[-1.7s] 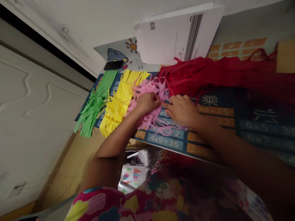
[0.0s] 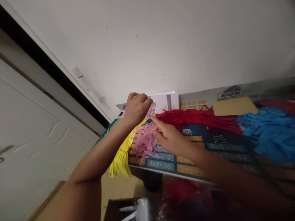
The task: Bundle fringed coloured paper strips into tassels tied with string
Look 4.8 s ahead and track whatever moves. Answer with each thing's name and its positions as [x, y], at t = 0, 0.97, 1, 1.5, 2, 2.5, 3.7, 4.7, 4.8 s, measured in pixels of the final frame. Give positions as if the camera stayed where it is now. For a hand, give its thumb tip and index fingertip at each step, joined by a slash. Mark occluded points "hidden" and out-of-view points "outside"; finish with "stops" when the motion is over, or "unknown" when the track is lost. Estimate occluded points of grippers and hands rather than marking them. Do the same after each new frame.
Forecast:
pink fringed paper sheet: [147, 120] [205, 154] [204, 156] [199, 152] [201, 155] [203, 160] [195, 148] [199, 158] [198, 155]
left hand: [149, 102]/[150, 105] [201, 164]/[207, 166] [202, 164]/[208, 166] [188, 157]/[193, 153] [188, 145]/[187, 145] [188, 144]/[187, 144] [187, 146]/[189, 146] [188, 142]/[185, 144] [188, 142]/[188, 143]

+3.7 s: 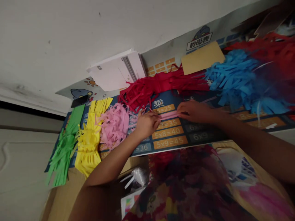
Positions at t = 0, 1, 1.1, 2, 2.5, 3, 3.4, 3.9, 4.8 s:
pink fringed paper sheet: [169, 115] [169, 116] [169, 116] [167, 114] [168, 114] [168, 114] [167, 114] [165, 110] [167, 114]
left hand: [159, 121]/[161, 119] [160, 115]/[158, 118] [160, 115]/[161, 116] [159, 117]/[159, 118] [158, 115]/[156, 118] [156, 115]/[158, 115] [162, 118]/[161, 120] [162, 115]/[162, 117] [163, 118]/[165, 119]
right hand: [179, 116]/[178, 116] [176, 112]/[181, 114] [179, 110]/[183, 110] [176, 111]/[177, 114] [177, 110]/[179, 113] [178, 111]/[179, 111] [175, 113]/[176, 115] [169, 112]/[171, 114] [175, 112]/[172, 114]

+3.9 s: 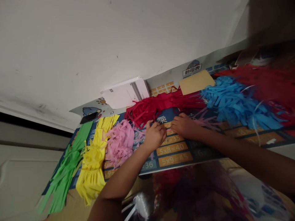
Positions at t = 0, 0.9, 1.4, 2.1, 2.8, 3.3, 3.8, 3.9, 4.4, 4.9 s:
pink fringed paper sheet: [169, 126] [171, 131] [167, 128] [183, 174] [164, 191] [179, 195] [168, 191] [171, 190] [171, 183] [180, 185]
left hand: [166, 132]/[166, 133] [168, 134]/[170, 135] [166, 131]/[168, 132] [178, 156]/[182, 156] [174, 162]/[178, 163] [184, 198]/[188, 203] [173, 159]/[175, 162] [176, 157]/[177, 160] [183, 156]/[182, 160] [190, 157]/[189, 161]
right hand: [173, 128]/[175, 130] [179, 129]/[176, 130] [169, 130]/[173, 133] [179, 154]/[182, 150] [143, 145]/[138, 144] [135, 136]/[130, 135] [202, 102]/[206, 102] [204, 102]/[207, 103] [218, 133]/[215, 132] [204, 107]/[201, 106]

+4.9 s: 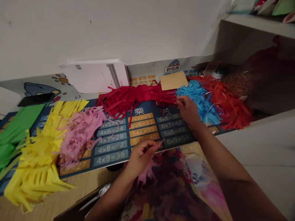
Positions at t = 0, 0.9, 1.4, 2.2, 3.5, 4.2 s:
pink fringed paper sheet: [147, 169] [156, 155] [156, 155] [155, 162] [156, 161] [142, 174]
white string: [207, 117] [207, 117] [207, 117] [207, 117] [207, 118] [181, 127]
left hand: [159, 145]/[157, 148] [158, 148]/[161, 149] [157, 149]/[159, 147] [159, 152]/[161, 151] [161, 150]/[166, 150] [149, 149]/[145, 146]
right hand: [176, 103]/[174, 101] [162, 147]/[162, 149] [162, 149]/[161, 149] [163, 149]/[162, 152] [217, 76]/[213, 82] [153, 145]/[155, 150]

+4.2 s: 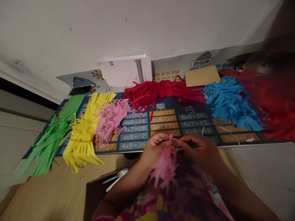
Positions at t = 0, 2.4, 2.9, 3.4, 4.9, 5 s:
yellow fringed paper sheet: [83, 134] [83, 134] [86, 138] [74, 139] [83, 131] [83, 130]
left hand: [173, 142]/[168, 139] [140, 160]/[145, 156] [87, 130]/[86, 130] [72, 141]/[76, 141] [78, 129]/[79, 124] [78, 128]/[78, 123]

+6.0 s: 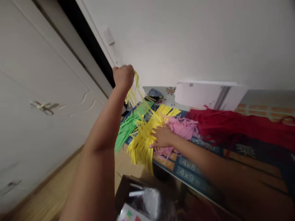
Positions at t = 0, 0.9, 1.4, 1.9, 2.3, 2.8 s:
yellow fringed paper sheet: [136, 95] [212, 140] [232, 162] outside outside [285, 195]
left hand: [133, 73]/[131, 75] [182, 145]/[188, 141] [194, 163]/[208, 164] [267, 210]/outside [266, 209]/[276, 214] [250, 176]/[245, 175]

